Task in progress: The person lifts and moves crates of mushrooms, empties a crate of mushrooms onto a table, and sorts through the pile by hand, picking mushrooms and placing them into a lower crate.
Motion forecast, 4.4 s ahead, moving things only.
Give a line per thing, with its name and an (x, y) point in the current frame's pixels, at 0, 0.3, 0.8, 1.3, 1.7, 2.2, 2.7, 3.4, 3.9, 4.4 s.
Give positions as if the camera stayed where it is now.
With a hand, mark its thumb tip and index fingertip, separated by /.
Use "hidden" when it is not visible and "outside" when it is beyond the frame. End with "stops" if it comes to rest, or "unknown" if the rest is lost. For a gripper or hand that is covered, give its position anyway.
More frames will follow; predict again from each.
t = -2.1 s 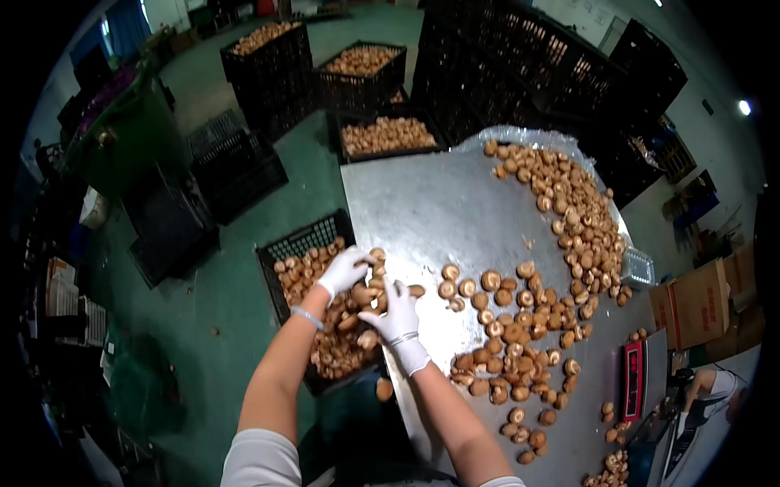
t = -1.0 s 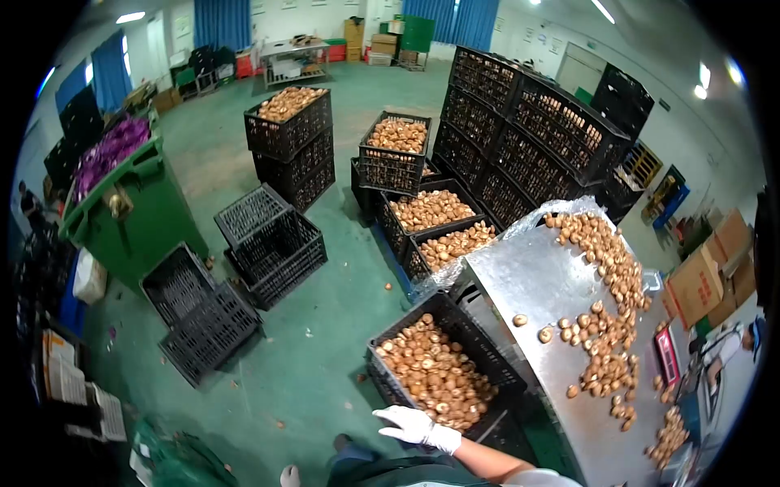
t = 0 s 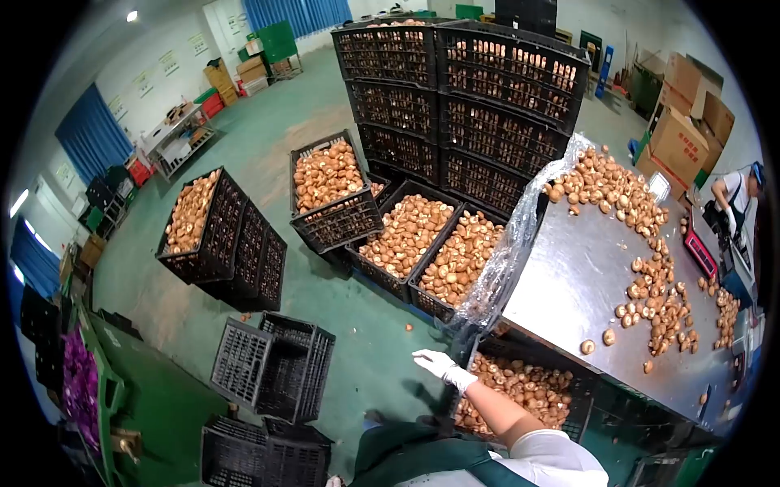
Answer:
black crate of mushrooms: (331, 189) (331, 189) (331, 189) (331, 186) (329, 187) (317, 195) (319, 188) (328, 177) stops
left hand: (342, 466)/(342, 465) (310, 423)/(313, 425) (278, 261)/(280, 260) (297, 200)/(294, 207) (291, 208)/(284, 207) (268, 209)/(263, 207) (294, 180)/(293, 169) (360, 237)/(368, 232) (376, 222)/(377, 220) (375, 231)/(376, 230)
right hand: (416, 363)/(415, 358) (420, 376)/(426, 377) (392, 296)/(399, 302) (366, 186)/(377, 193) (361, 193)/(366, 193) (320, 207)/(326, 208) (338, 243)/(342, 250) (369, 332)/(366, 333) (369, 268)/(369, 277) (376, 268)/(377, 269)

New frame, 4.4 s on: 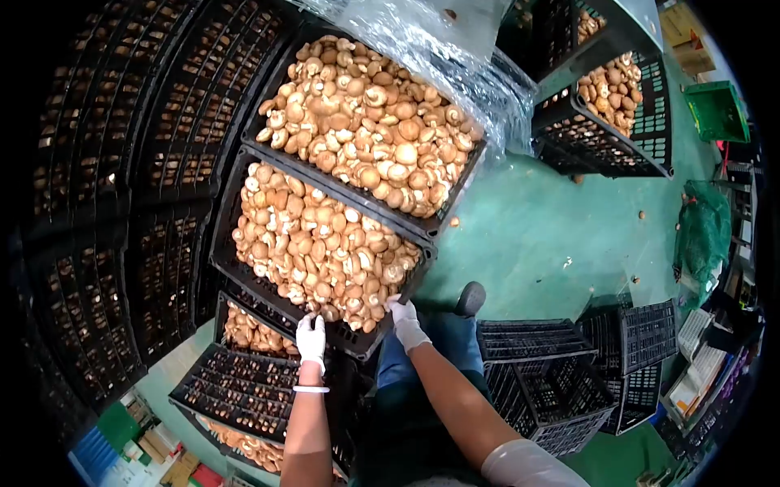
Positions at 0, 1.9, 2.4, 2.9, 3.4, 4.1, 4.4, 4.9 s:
black crate of mushrooms: (323, 250) (557, 343) (685, 379) hidden hidden hidden hidden hidden
left hand: (319, 317)/(314, 314) (449, 337)/(449, 334) outside unknown
right hand: (385, 301)/(386, 298) (626, 372)/(616, 375) (733, 378)/(718, 390) unknown

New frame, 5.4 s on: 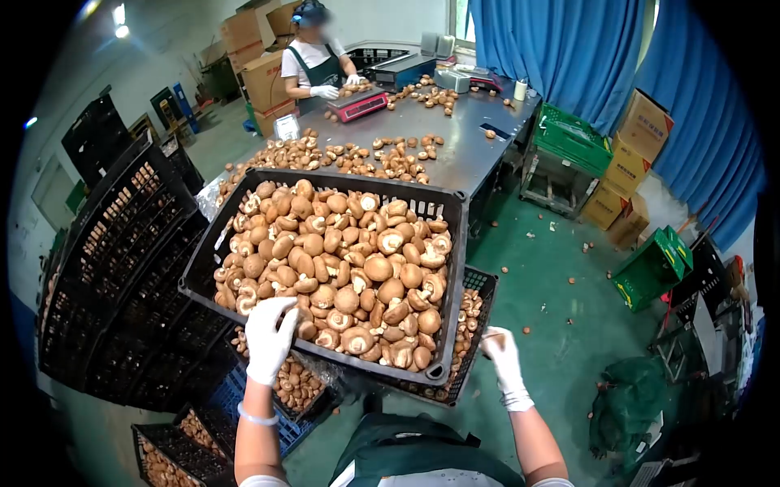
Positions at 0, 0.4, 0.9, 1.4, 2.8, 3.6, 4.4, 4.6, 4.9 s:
black crate of mushrooms: (331, 270) (328, 269) (314, 271) (315, 265) (337, 274) (330, 269) (337, 268) stops
handful of brown mushrooms: hidden hidden hidden hidden hidden (356, 199) (501, 208) hidden hidden
left hand: (295, 313)/(292, 304) (282, 315)/(288, 321) (276, 324)/(292, 312) (277, 326)/(291, 315) (442, 363)/(422, 354) (450, 366)/(434, 357) (454, 368)/(433, 356) (449, 369)/(423, 362) (444, 370)/(404, 367)
right hand: (482, 341)/(491, 330) (384, 322)/(383, 312) (316, 282)/(320, 264) (281, 293)/(277, 287) (295, 208)/(284, 183) (355, 195)/(353, 193) (502, 189)/(496, 195) (476, 263)/(472, 259) (468, 195)/(466, 198)

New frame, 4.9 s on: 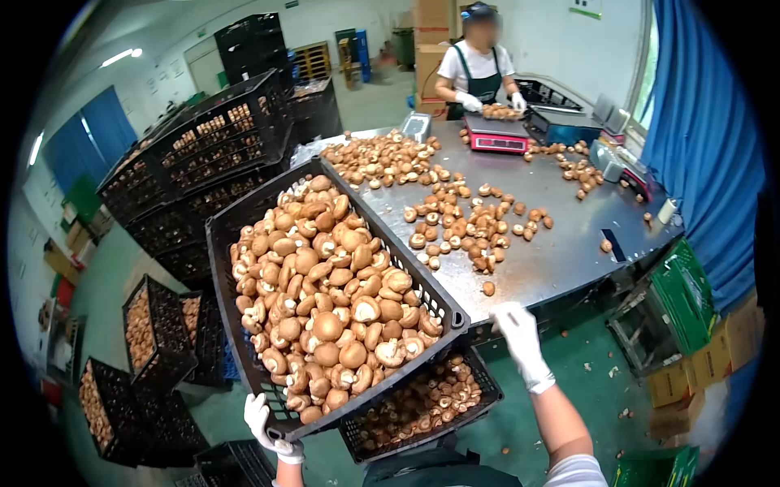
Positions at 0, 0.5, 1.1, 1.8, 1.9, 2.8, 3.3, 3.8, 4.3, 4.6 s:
black crate of mushrooms: (329, 298) (333, 288) (347, 285) (310, 289) (308, 290) (291, 314) stops
brown mushroom: hidden hidden hidden hidden hidden (430, 235) (430, 235) (430, 235) (432, 236) (456, 236)
right hand: (493, 316)/(490, 317) (402, 342)/(398, 335) (464, 416)/(459, 401) unknown

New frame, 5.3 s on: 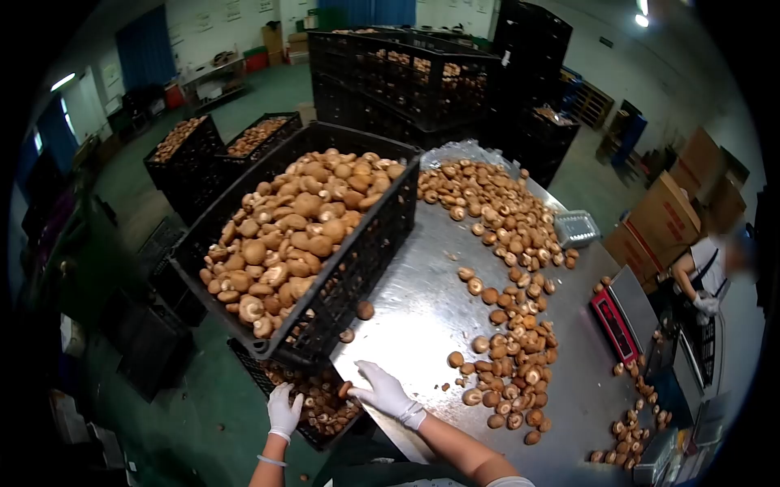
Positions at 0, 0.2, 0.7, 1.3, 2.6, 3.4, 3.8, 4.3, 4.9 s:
black crate of mushrooms: (302, 243) (302, 243) (302, 243) (300, 232) (419, 204) (407, 194) stops
brown mushroom: (364, 310) (357, 320) (327, 379) hidden hidden hidden hidden hidden hidden
left hand: (302, 398)/(291, 385) (287, 387)/(280, 379) (202, 326)/(210, 315) (164, 236)/(193, 226) (331, 261)/(343, 224) (385, 344)/(363, 332) (379, 342)/(354, 332) (373, 375)/(355, 362) (405, 389)/(385, 378)
right hand: (353, 387)/(361, 360) (345, 342)/(353, 317) (332, 385)/(323, 364) (300, 265)/(316, 263) (525, 330)/(542, 312) (490, 371)/(512, 350) (526, 456)/(543, 441) (615, 452)/(626, 448) (590, 452)/(600, 442)

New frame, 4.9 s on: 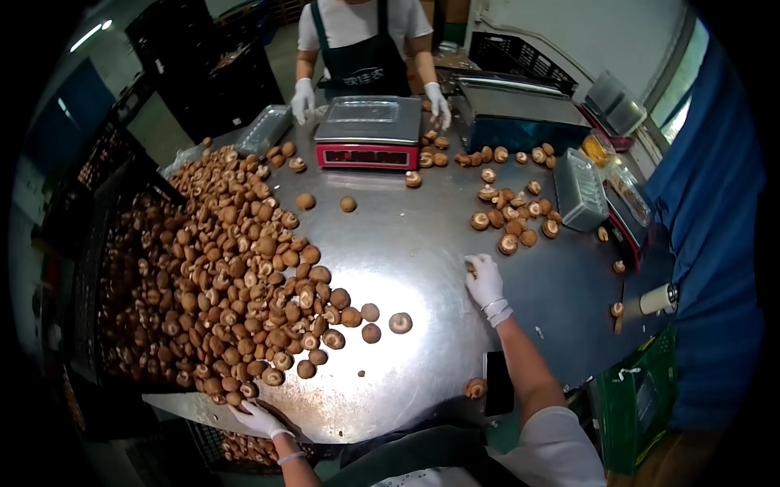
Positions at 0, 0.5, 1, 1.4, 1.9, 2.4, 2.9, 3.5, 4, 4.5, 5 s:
handful of brown mushrooms: hidden hidden hidden (338, 371) (328, 392) (320, 388) (289, 425) hidden hidden hidden hidden
left hand: (240, 401)/(230, 405) (244, 403)/(230, 404) (246, 405)/(230, 402) (243, 421)/(227, 411) (287, 409)/(279, 397) (310, 384)/(302, 368) (239, 435)/(238, 427) (219, 411)/(205, 407) (210, 436)/(204, 436) (221, 420)/(209, 417) (231, 396)/(211, 393)
right hand: (471, 274)/(470, 255) (418, 305)/(422, 268) (341, 373)/(326, 336) (335, 386)/(324, 357) (321, 389)/(314, 366) (326, 403)/(309, 382) (279, 431)/(272, 416) (253, 421)/(242, 417) (255, 404)/(246, 399) (259, 430)/(252, 419) (290, 353)/(284, 319)

